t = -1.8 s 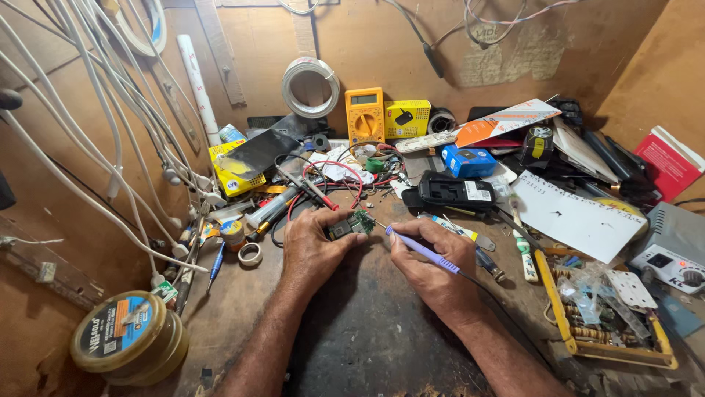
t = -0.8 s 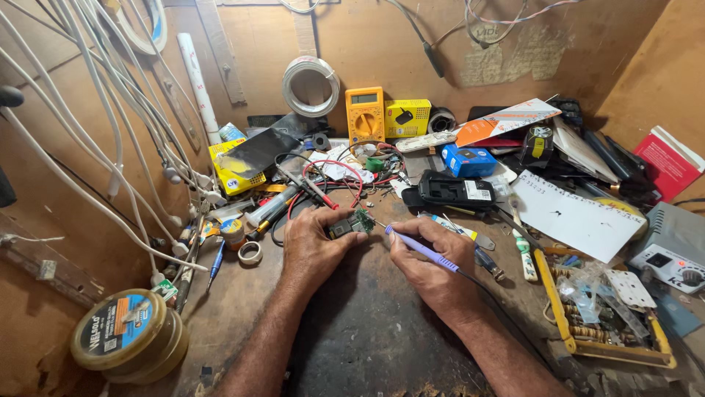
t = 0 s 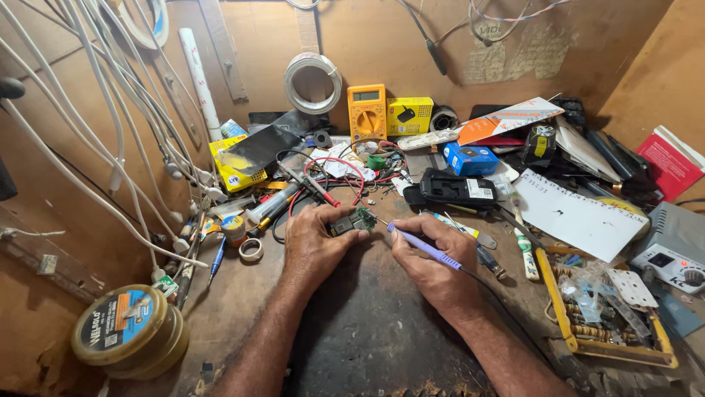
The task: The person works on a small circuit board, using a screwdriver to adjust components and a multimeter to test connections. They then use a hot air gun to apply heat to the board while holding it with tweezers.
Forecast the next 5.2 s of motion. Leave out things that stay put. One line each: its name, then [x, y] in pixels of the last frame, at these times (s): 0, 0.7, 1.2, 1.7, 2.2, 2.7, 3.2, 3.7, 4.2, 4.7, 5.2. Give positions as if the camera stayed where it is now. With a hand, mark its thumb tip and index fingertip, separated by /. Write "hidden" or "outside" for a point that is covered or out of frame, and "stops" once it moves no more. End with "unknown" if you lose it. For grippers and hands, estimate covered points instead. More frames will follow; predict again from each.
small green circuit board with speaker: [351, 223] [349, 222] [350, 220] [350, 221] [351, 219] [347, 210] [387, 237] [387, 238] [379, 239] [376, 243] [375, 253]
purple soldering iron: [423, 246] [420, 245] [421, 244] [422, 244] [438, 237] [447, 232] [455, 229] [447, 230] [457, 238] [454, 239] [441, 240]
left hand: [366, 236]/[351, 207] [364, 236]/[348, 206] [364, 235]/[348, 206] [365, 235]/[349, 206] [365, 233]/[348, 204] [365, 218]/[345, 193] [395, 254]/[369, 232] [397, 254]/[369, 241] [390, 252]/[363, 243] [399, 249]/[359, 244] [354, 209]/[352, 209]
right hand: [394, 236]/[395, 226] [393, 236]/[394, 226] [391, 235]/[394, 226] [391, 235]/[394, 226] [412, 223]/[416, 215] [422, 213]/[427, 210] [426, 213]/[430, 209] [418, 218]/[423, 209] [423, 224]/[429, 229] [421, 226]/[423, 228] [409, 232]/[414, 236]

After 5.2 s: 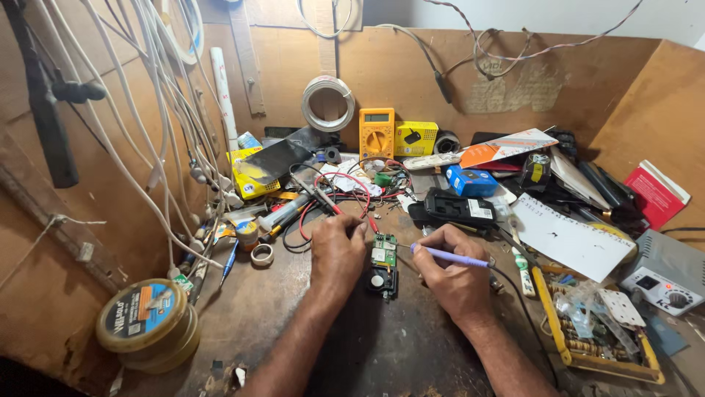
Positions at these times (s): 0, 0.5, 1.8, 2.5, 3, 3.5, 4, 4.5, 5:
purple soldering iron: [447, 256] [429, 252] [419, 259] [418, 259] [418, 261] [417, 260] [424, 260] [495, 260] outside
left hand: [365, 223]/[362, 223] [376, 228]/[365, 237] [376, 230]/[364, 235] [376, 231]/[365, 235] [376, 230]/[364, 235] [376, 230]/[364, 235] [375, 231]/[364, 236] [382, 208]/[383, 222] [631, 315]/[628, 263]
right hand: [417, 247]/[422, 251] [409, 247]/[414, 249] [403, 251]/[408, 249] [402, 249]/[408, 248] [403, 249]/[408, 251] [401, 250]/[408, 251] [407, 248]/[412, 250] [458, 238]/[463, 236] outside

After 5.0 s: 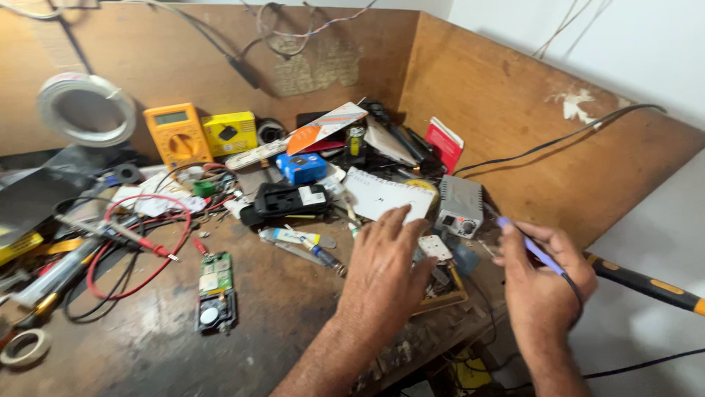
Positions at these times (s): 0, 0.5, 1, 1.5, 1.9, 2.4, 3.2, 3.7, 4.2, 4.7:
purple soldering iron: [531, 247] [523, 235] [518, 237] [509, 238] [494, 238] [494, 238] hidden hidden hidden hidden
red multimeter probe: [141, 240] [141, 240] [141, 240] [141, 240] [141, 240] [145, 238] [152, 234] [236, 200] [242, 222] [245, 221]
black multimeter probe: [88, 227] [88, 227] [88, 227] [88, 227] [88, 227] [76, 217] [53, 197] [139, 244] [113, 253] [129, 244]
left hand: [429, 261]/[418, 218] [429, 257]/[425, 231] [455, 240]/[450, 237] [470, 250]/[458, 225] [462, 250]/[451, 237] [140, 229]/[141, 236] [74, 206]/[65, 224] [155, 245]/[151, 239] [147, 251]/[149, 261] [151, 251]/[146, 248]
right hand: [506, 226]/[511, 223] [502, 230]/[511, 225] [488, 223]/[486, 258] [490, 246]/[484, 265] [485, 255]/[472, 283] [320, 251]/[324, 275] [134, 239]/[155, 238] [210, 223]/[214, 220] [209, 240]/[212, 236] [208, 238]/[213, 235]

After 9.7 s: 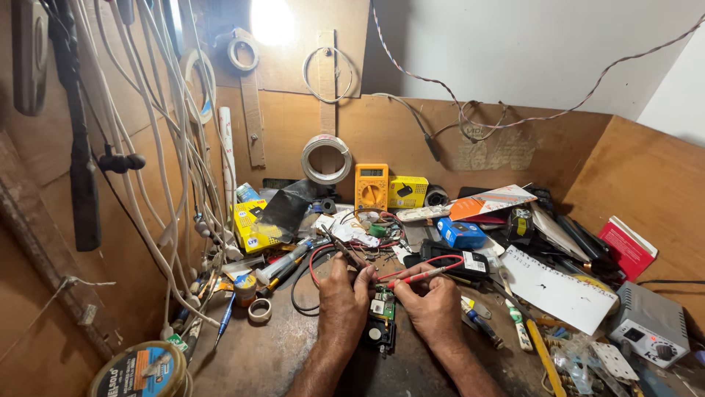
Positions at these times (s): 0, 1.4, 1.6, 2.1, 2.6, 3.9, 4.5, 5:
red multimeter probe: [418, 277] [416, 276] [416, 276] [416, 277] hidden [338, 272] stops
black multimeter probe: [346, 253] [343, 252] [343, 252] [342, 252] hidden [416, 258] [421, 271] [424, 271]
left hand: [370, 267]/[362, 268] [367, 265]/[359, 268] [368, 266]/[361, 268] [367, 266]/[361, 268] [370, 266]/[376, 261] [350, 275]/[346, 264] stops
right hand: [396, 283]/[398, 282] [395, 283]/[398, 282] [394, 282]/[399, 283] [394, 283]/[398, 282] [395, 275]/[392, 264] [395, 275]/[398, 271] [395, 279]/[400, 278] [395, 279]/[401, 279]

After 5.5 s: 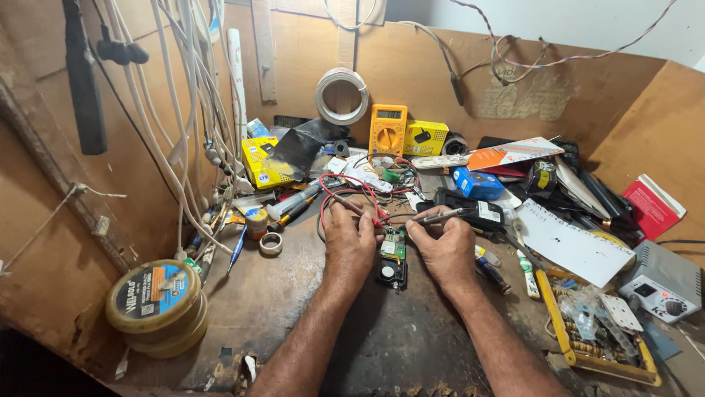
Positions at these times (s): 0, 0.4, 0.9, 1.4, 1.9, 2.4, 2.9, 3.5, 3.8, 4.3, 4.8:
small green circuit board with speaker: [392, 258] [392, 258] [392, 258] [392, 258] [392, 258] [403, 247] [404, 249] [397, 246] [383, 243] stops
red multimeter probe: [355, 208] [354, 208] [355, 205] [350, 206] [344, 207] [337, 208] stops
black multimeter probe: [439, 216] [442, 217] [450, 212] [412, 209] [372, 206] [332, 202] stops
left hand: [368, 214]/[360, 207] [368, 213]/[360, 206] [369, 208]/[361, 204] [370, 197]/[362, 204] [347, 209]/[326, 185] [405, 262]/[387, 210] [407, 269]/[386, 213] [391, 263]/[371, 200] [383, 258]/[357, 199] [382, 261]/[362, 207] [383, 260]/[365, 208]
right hand: [410, 223]/[415, 225] [410, 223]/[416, 224] [414, 215]/[419, 213] [405, 219]/[400, 210] [432, 207]/[432, 211] [433, 208]/[432, 212] [433, 207]/[434, 212] [424, 215]/[426, 213] [411, 230]/[412, 220] stops

